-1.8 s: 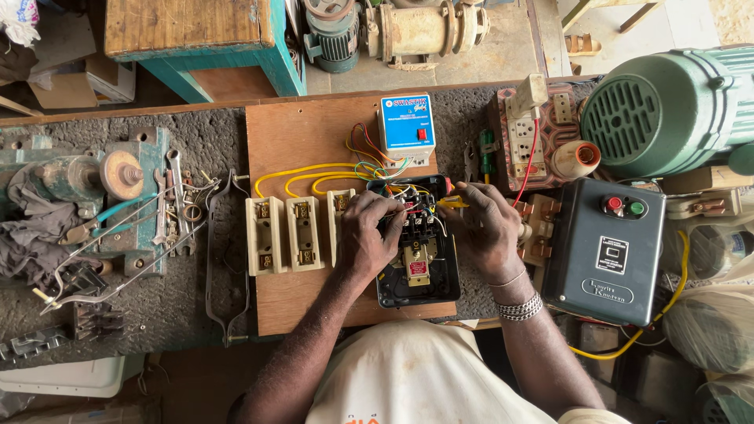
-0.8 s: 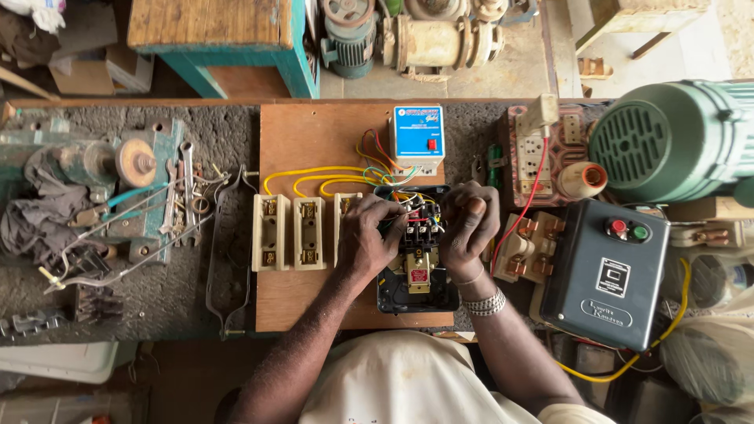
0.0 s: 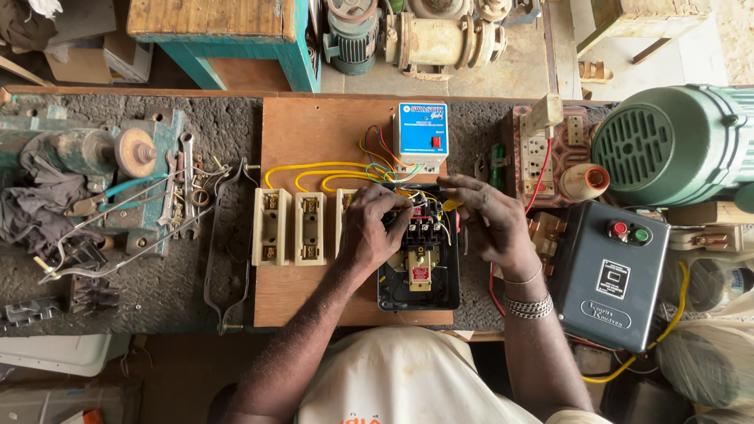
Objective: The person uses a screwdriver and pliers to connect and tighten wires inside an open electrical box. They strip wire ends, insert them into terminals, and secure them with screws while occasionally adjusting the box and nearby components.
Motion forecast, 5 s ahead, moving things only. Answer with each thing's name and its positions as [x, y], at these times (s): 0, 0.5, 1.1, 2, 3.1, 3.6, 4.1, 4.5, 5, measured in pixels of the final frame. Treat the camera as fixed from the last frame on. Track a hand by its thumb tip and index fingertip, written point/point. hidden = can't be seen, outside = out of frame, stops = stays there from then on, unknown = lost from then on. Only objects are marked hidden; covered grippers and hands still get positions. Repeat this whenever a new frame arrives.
yellow-handled screwdriver: [449, 205] [453, 201] [459, 194] [458, 193] [510, 191] [469, 208] [468, 234] stops
left hand: [410, 210]/[406, 206] [410, 211]/[409, 205] [420, 206]/[418, 201] [428, 202]/[427, 199] [408, 201]/[405, 177] [435, 200]/[435, 191] [440, 211]/[444, 202] stops
right hand: [455, 207]/[451, 193] [455, 202]/[461, 183] [464, 199]/[467, 181] [460, 197]/[463, 170] [494, 205]/[497, 177] [452, 206]/[455, 193] [445, 235]/[445, 224] [442, 234]/[445, 226] [441, 230]/[442, 222]

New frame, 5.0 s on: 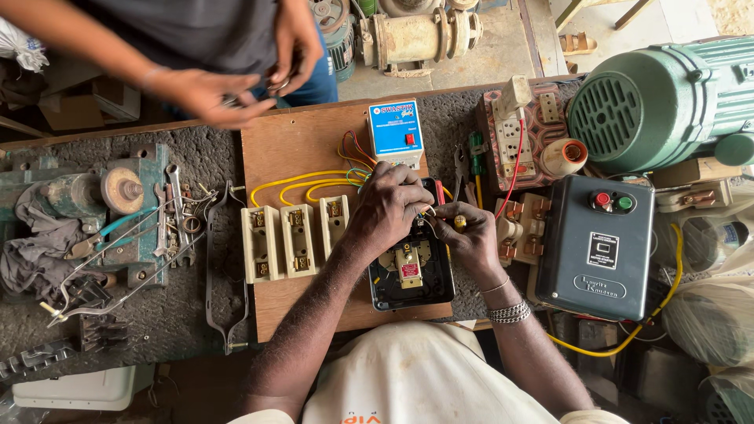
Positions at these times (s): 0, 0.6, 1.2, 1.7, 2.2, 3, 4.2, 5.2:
yellow-handled screwdriver: [459, 221] [452, 229] [445, 227] [447, 224] [447, 223] [451, 197] [433, 199] [430, 197]
left hand: [428, 209]/[430, 199] [415, 217]/[417, 209] [418, 227]/[414, 222] [417, 232]/[412, 227] [421, 232]/[416, 228] stops
right hand: [433, 223]/[434, 215] [428, 224]/[435, 218] [428, 226]/[430, 216] [425, 221]/[432, 215] [428, 221]/[430, 215] [447, 201]/[460, 179] [428, 203]/[435, 184] [429, 204]/[439, 186]

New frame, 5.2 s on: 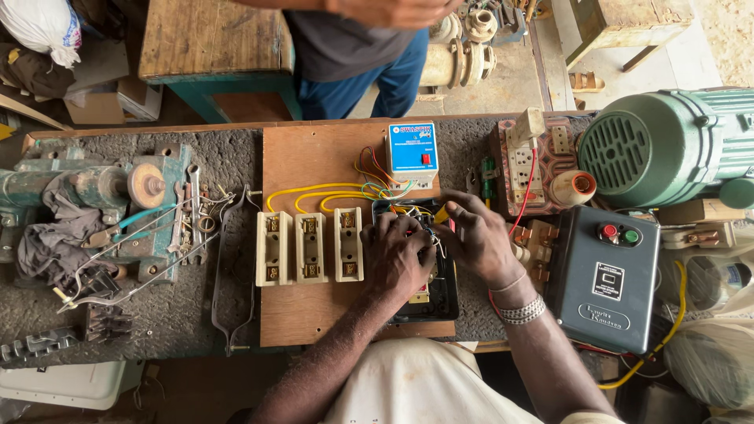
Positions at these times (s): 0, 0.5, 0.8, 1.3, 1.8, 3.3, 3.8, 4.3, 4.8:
yellow-handled screwdriver: [441, 216] [445, 213] [443, 217] [443, 216] [445, 214] [471, 200] [466, 225] [461, 243] hidden
left hand: [431, 249]/[425, 245] [433, 249]/[426, 247] [433, 250]/[426, 248] [433, 250]/[427, 248] [434, 251]/[429, 246] [435, 257]/[418, 243] [444, 206]/[447, 199] [386, 198]/[392, 196] [353, 195]/[375, 200]
right hand: [438, 223]/[451, 205] [435, 218]/[453, 198] [434, 220]/[451, 202] [440, 223]/[453, 205] [444, 222]/[445, 199] [464, 210]/[479, 175] [448, 226]/[456, 192] [452, 246]/[455, 230] [422, 241]/[421, 227]

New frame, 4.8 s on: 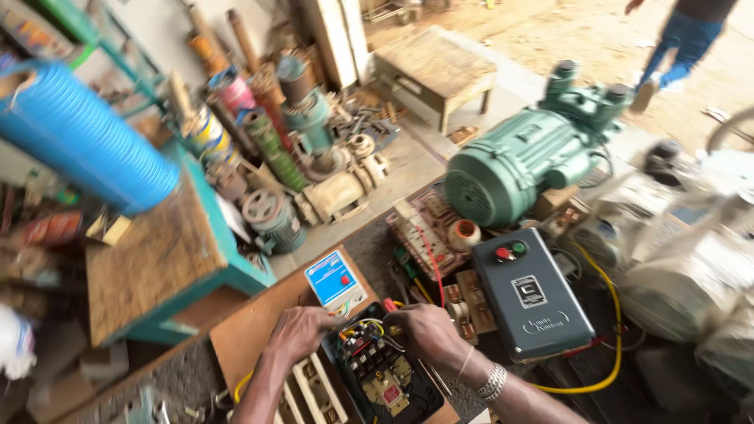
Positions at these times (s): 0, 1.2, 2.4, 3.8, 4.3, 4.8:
left hand: [322, 329]/[343, 322] [315, 333]/[324, 327] [332, 319]/[331, 314] [313, 329]/[309, 323] stops
right hand: [396, 336]/[388, 323] [369, 323]/[379, 321] [411, 330]/[403, 318] [364, 332]/[368, 320] [363, 324]/[359, 311] [362, 328]/[359, 309]

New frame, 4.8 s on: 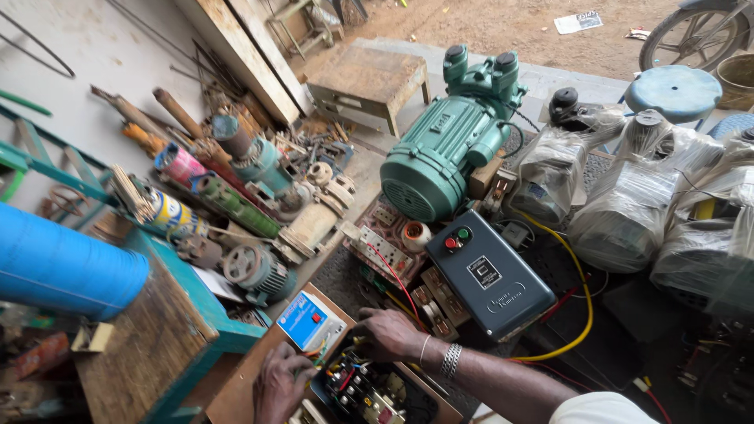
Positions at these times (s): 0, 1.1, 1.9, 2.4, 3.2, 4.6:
yellow-handled screwdriver: hidden [389, 332] [389, 333] [378, 335] [381, 337] [393, 352]
left hand: [312, 373]/[308, 368] [343, 355]/[334, 351] [348, 359]/[336, 357] [355, 358]/[342, 353] [355, 356]/[340, 352] [352, 346]/[340, 341]
right hand: [360, 352]/[353, 334] [410, 342]/[384, 321] [420, 338]/[389, 328] [411, 347]/[381, 328] [415, 338]/[391, 333] [420, 348]/[397, 343]

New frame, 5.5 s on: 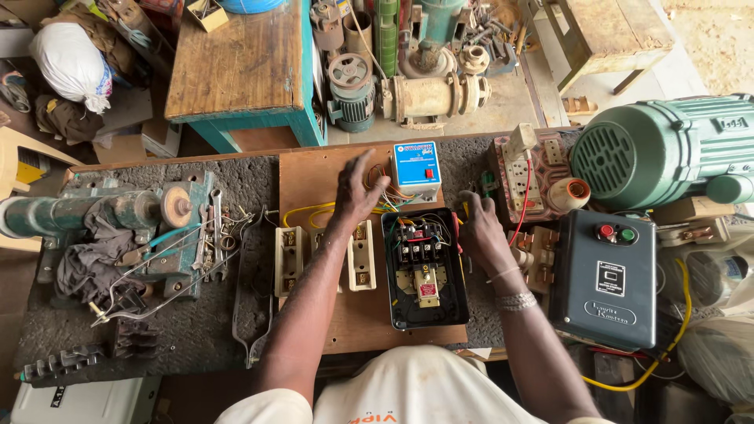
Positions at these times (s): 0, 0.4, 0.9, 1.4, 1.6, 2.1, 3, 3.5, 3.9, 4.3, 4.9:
left hand: [388, 175]/[374, 144] [368, 185]/[374, 181] [350, 184]/[355, 177] [355, 183]/[356, 179] [357, 183]/[357, 178] [357, 185]/[359, 179] [358, 184]/[360, 179] [366, 177]/[368, 173] [397, 265]/[391, 257] [396, 268]/[391, 255] [398, 305]/[395, 298]
right hand: [470, 226]/[464, 196] [468, 192]/[476, 169] [467, 263]/[452, 213] [468, 260]/[451, 209] [468, 255]/[451, 206] [466, 256]/[457, 206] [443, 249]/[447, 246] [564, 285]/[637, 242] [565, 283]/[643, 244] [563, 282]/[639, 242] [556, 293]/[631, 240]

